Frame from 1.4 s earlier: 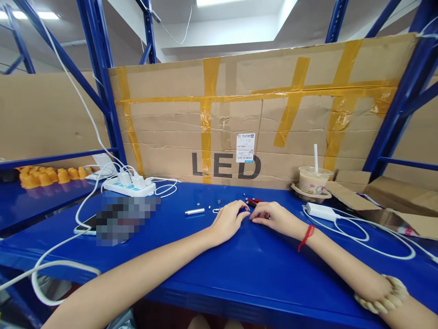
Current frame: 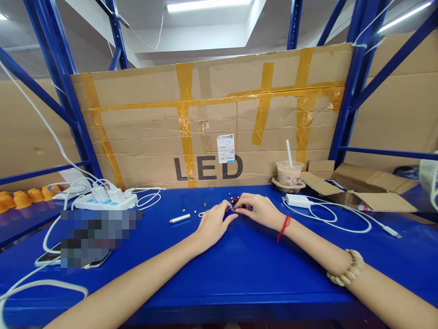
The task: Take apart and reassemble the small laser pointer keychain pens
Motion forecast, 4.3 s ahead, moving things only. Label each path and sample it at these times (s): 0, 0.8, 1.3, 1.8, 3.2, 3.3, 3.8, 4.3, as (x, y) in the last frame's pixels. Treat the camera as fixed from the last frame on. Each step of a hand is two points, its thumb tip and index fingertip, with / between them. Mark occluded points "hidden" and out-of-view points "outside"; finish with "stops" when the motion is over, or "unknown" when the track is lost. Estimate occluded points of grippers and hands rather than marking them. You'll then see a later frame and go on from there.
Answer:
blue laser pointer with keychain: hidden (231, 208) (232, 210) (234, 209) (227, 208) (230, 208) (223, 203) (217, 198)
left hand: (236, 213)/(233, 212) (233, 209)/(235, 210) (235, 213)/(236, 206) (233, 213)/(237, 207) (227, 210)/(228, 209) (226, 210)/(228, 208) (213, 202)/(213, 201) (220, 204)/(218, 200)

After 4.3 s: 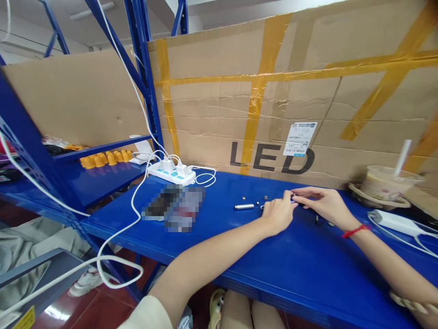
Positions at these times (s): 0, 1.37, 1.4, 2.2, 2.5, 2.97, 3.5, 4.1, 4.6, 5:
blue laser pointer with keychain: (292, 196) (291, 200) (293, 199) (293, 197) (297, 201) (299, 205) (299, 204) (296, 203) (292, 203) (291, 200)
left hand: (297, 204)/(291, 197) (298, 201)/(297, 199) (297, 201)/(297, 199) (295, 200)/(296, 197) (301, 204)/(301, 202) (302, 209)/(300, 206) (301, 207)/(299, 207) (301, 206)/(297, 205) (296, 206)/(291, 203) (294, 205)/(288, 202)
right hand: (292, 198)/(291, 193) (297, 197)/(291, 192) (296, 197)/(291, 192) (299, 199)/(291, 193) (303, 205)/(296, 198) (307, 212)/(303, 209) (307, 208)/(302, 208) (301, 206)/(296, 205) (296, 205)/(292, 204) (297, 203)/(292, 203)

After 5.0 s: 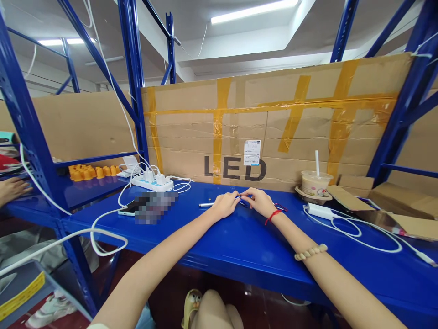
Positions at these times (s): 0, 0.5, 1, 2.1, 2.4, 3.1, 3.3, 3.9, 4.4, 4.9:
blue laser pointer barrel: hidden (244, 203) (244, 203) (245, 203) (245, 204) (243, 196) (242, 198) (240, 199) (244, 194) (245, 190)
right hand: (242, 197)/(240, 198) (248, 190)/(248, 192) (259, 196)/(265, 197) (245, 204)/(245, 204) (245, 206)/(244, 207) (239, 199)/(236, 194) (238, 199)/(234, 195) (237, 200)/(237, 202) (241, 194)/(240, 198) (243, 188)/(239, 186)

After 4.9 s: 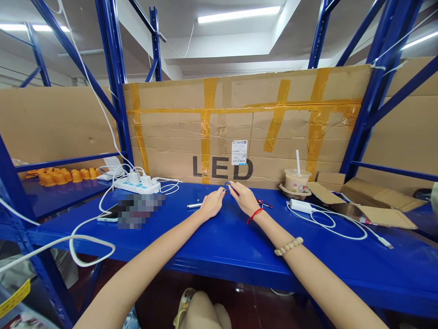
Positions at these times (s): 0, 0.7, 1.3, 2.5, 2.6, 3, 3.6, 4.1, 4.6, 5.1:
blue laser pointer with keychain: (225, 188) (224, 187) hidden (199, 197) (199, 196) hidden hidden hidden (204, 192) (202, 192)
left hand: (225, 191)/(227, 194) (222, 188)/(226, 194) (221, 191)/(224, 191) (200, 200)/(204, 199) (200, 200)/(204, 199) (206, 205)/(201, 202) (191, 205)/(187, 200) (197, 183)/(197, 187) (203, 199)/(205, 195) (204, 203)/(204, 196)
right hand: (230, 188)/(226, 185) (229, 189)/(225, 185) (229, 193)/(226, 192) (254, 191)/(251, 190) (253, 196)/(253, 195) (246, 201)/(253, 199) (230, 193)/(232, 198) (225, 199)/(224, 199) (221, 201)/(219, 200) (221, 201)/(219, 201)

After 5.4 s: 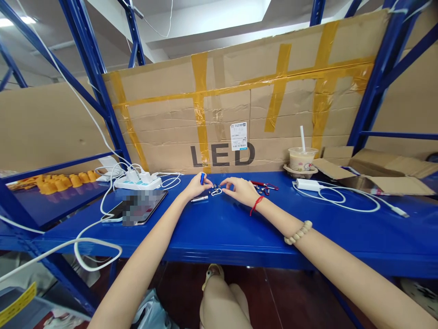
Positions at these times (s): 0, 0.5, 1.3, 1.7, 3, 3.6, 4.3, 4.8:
left hand: (213, 187)/(207, 180) (224, 180)/(215, 180) (227, 185)/(228, 186) (225, 182)/(226, 183) (206, 190)/(205, 185) (208, 188)/(206, 184) (212, 188)/(205, 182) (223, 178)/(216, 183)
right hand: (223, 189)/(221, 186) (222, 183)/(222, 183) (224, 179)/(223, 181) (224, 179)/(224, 179) (228, 180)/(225, 180) (227, 182)/(224, 181) (226, 185)/(223, 184) (221, 184)/(221, 184)

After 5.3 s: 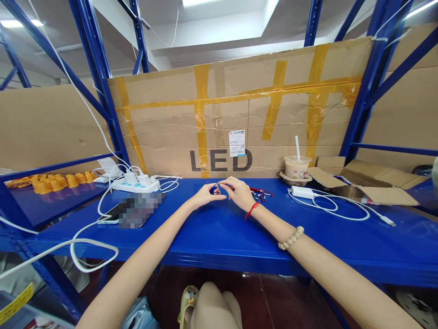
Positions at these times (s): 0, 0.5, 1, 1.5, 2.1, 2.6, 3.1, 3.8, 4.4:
blue laser pointer with keychain: (214, 189) (216, 192) (195, 183) (195, 186) (206, 183) (207, 184) (209, 186) (211, 186) (216, 191)
left hand: (227, 197)/(216, 194) (228, 201)/(223, 196) (200, 187)/(198, 184) (199, 196)/(198, 190) (220, 185)/(211, 185) (222, 185)/(212, 186) (223, 185)/(214, 187) (220, 187)/(218, 190) (223, 198)/(227, 193)

